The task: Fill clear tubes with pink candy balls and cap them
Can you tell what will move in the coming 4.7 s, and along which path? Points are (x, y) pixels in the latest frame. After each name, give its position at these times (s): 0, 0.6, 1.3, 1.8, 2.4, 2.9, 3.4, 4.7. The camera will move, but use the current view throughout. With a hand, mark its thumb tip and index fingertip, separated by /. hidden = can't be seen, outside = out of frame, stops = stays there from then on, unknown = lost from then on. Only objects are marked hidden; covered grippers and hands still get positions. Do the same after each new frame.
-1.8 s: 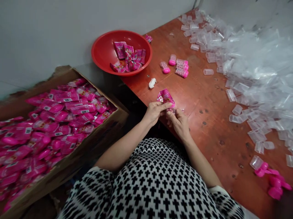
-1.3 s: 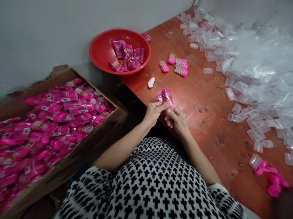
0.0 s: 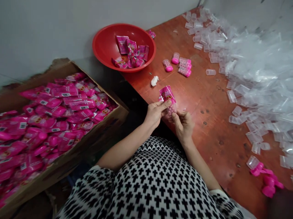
pink-capped candy tube: (171, 111) (169, 113) (171, 115) (171, 116) (171, 119) (172, 121) (173, 120) (170, 115)
pink printed wrapper sleeve: (168, 96) (165, 99) (168, 101) (170, 101) (170, 103) (171, 105) (171, 104) (169, 103)
left hand: (173, 102)/(171, 106) (171, 105)/(169, 109) (174, 109)/(172, 113) (171, 107)/(169, 111) (171, 108)/(172, 115) (171, 110)/(172, 116) (173, 109)/(173, 116) (171, 109)/(171, 110)
right hand: (173, 115)/(177, 115) (172, 116)/(174, 116) (173, 117)/(175, 119) (177, 115)/(174, 109) (178, 116)/(175, 111) (180, 116)/(176, 114) (178, 116)/(177, 114) (171, 122)/(171, 116)

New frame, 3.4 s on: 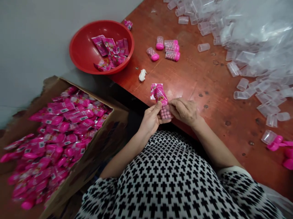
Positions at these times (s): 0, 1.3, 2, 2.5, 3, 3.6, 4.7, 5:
pink-capped candy tube: (165, 111) (160, 107) (160, 104) hidden hidden hidden hidden hidden
pink-capped candy tube: (152, 54) (152, 54) (152, 54) (152, 54) (152, 54) (152, 54) (155, 58) (173, 86)
pink-capped candy tube: (171, 43) (171, 43) (171, 43) (171, 43) (171, 43) (171, 43) (169, 42) (185, 66)
pink-capped candy tube: (172, 55) (172, 55) (172, 55) (172, 55) (172, 55) (172, 55) (173, 52) (191, 75)
pink printed wrapper sleeve: hidden hidden hidden (155, 91) (155, 91) (157, 89) (138, 86) (142, 88)
left hand: (162, 100)/(166, 107) (158, 101)/(162, 102) (165, 105)/(166, 109) (132, 89)/(130, 84) (146, 76)/(143, 71) (156, 94)/(158, 89) (140, 89)/(143, 93) (145, 93)/(147, 96)
right hand: (170, 106)/(169, 104) (162, 114)/(163, 108) (161, 109)/(167, 108) (167, 101)/(169, 104) (168, 102)/(170, 106) (162, 90)/(166, 87) (149, 53)/(152, 49) (170, 82)/(169, 74)

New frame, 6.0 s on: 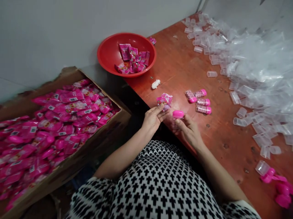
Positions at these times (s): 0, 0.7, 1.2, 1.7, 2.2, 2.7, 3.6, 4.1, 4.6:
pink-capped candy tube: (177, 119) (173, 118) (174, 117) (174, 117) (173, 112) hidden hidden hidden hidden
pink-capped candy tube: (190, 96) (190, 96) (190, 96) (190, 96) (190, 96) (190, 96) (190, 96) (192, 97) (182, 107)
pink printed wrapper sleeve: (163, 103) (171, 103) (173, 103) (173, 105) (170, 108) (71, 111) stops
pink printed wrapper sleeve: (168, 99) (168, 99) (168, 99) (168, 99) (168, 99) (168, 99) (170, 102) (166, 110) (163, 105)
left hand: (164, 104)/(164, 105) (173, 107)/(171, 110) (177, 110)/(175, 115) (177, 113)/(174, 118) (175, 114)/(174, 117) (114, 99)/(123, 90) (167, 105)/(166, 101) (168, 111)/(166, 113) (162, 104)/(161, 106)
right hand: (176, 120)/(175, 119) (173, 118)/(170, 118) (175, 117)/(173, 118) (173, 118)/(172, 120) (178, 118)/(179, 117) (180, 112)/(178, 113) (170, 102)/(173, 97) (192, 95)/(185, 93) (181, 109)/(180, 113)

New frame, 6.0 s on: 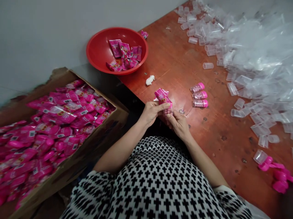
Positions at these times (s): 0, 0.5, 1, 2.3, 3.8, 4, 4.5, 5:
pink-capped candy tube: (168, 111) (170, 113) (169, 111) (166, 112) (162, 115) (164, 115) (167, 114) (165, 117)
left hand: (171, 105)/(167, 109) (172, 106)/(169, 110) (171, 104)/(170, 107) (163, 106)/(167, 111) (164, 106)/(164, 107) (160, 103)/(164, 110) (164, 110)/(164, 107) (161, 112)/(165, 111)

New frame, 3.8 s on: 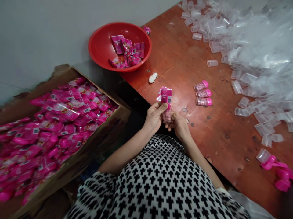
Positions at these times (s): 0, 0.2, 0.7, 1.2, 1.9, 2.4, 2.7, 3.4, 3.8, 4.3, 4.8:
pink printed wrapper sleeve: (167, 98) (172, 99) (174, 99) (171, 101) (171, 101) (170, 102) (166, 103) stops
left hand: (169, 104)/(168, 105) (165, 100)/(168, 107) (169, 107)/(168, 105) (165, 110)/(169, 109) (165, 110)/(168, 110) (164, 111)/(166, 113) (165, 106)/(166, 113) (166, 112)/(168, 112) (164, 112)/(165, 112) (163, 112)/(165, 114) (163, 113)/(165, 111)

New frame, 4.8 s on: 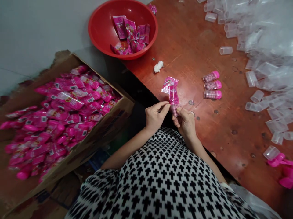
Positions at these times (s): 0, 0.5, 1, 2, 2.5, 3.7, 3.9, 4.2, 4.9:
pink-capped candy tube: (174, 108) (173, 110) (177, 112) (179, 115) (179, 114) (190, 105) (192, 107) stops
pink printed wrapper sleeve: (174, 94) (169, 97) (174, 100) (177, 102) (175, 101) (171, 97) (176, 99) (180, 99) (176, 99)
left hand: (169, 105)/(170, 103) (169, 99)/(168, 96) (176, 98)/(172, 103) (179, 101)/(173, 104) (178, 100)/(172, 104) (169, 95)/(166, 95) (175, 99)/(173, 97) (181, 104)/(180, 103) (184, 108)/(180, 105)
right hand: (177, 108)/(175, 113) (174, 109)/(172, 114) (178, 108)/(174, 108) (179, 110)/(177, 111) (179, 109)/(176, 110) (186, 103)/(186, 100) (190, 95)/(188, 91) (183, 93)/(185, 88) (177, 94)/(181, 90)

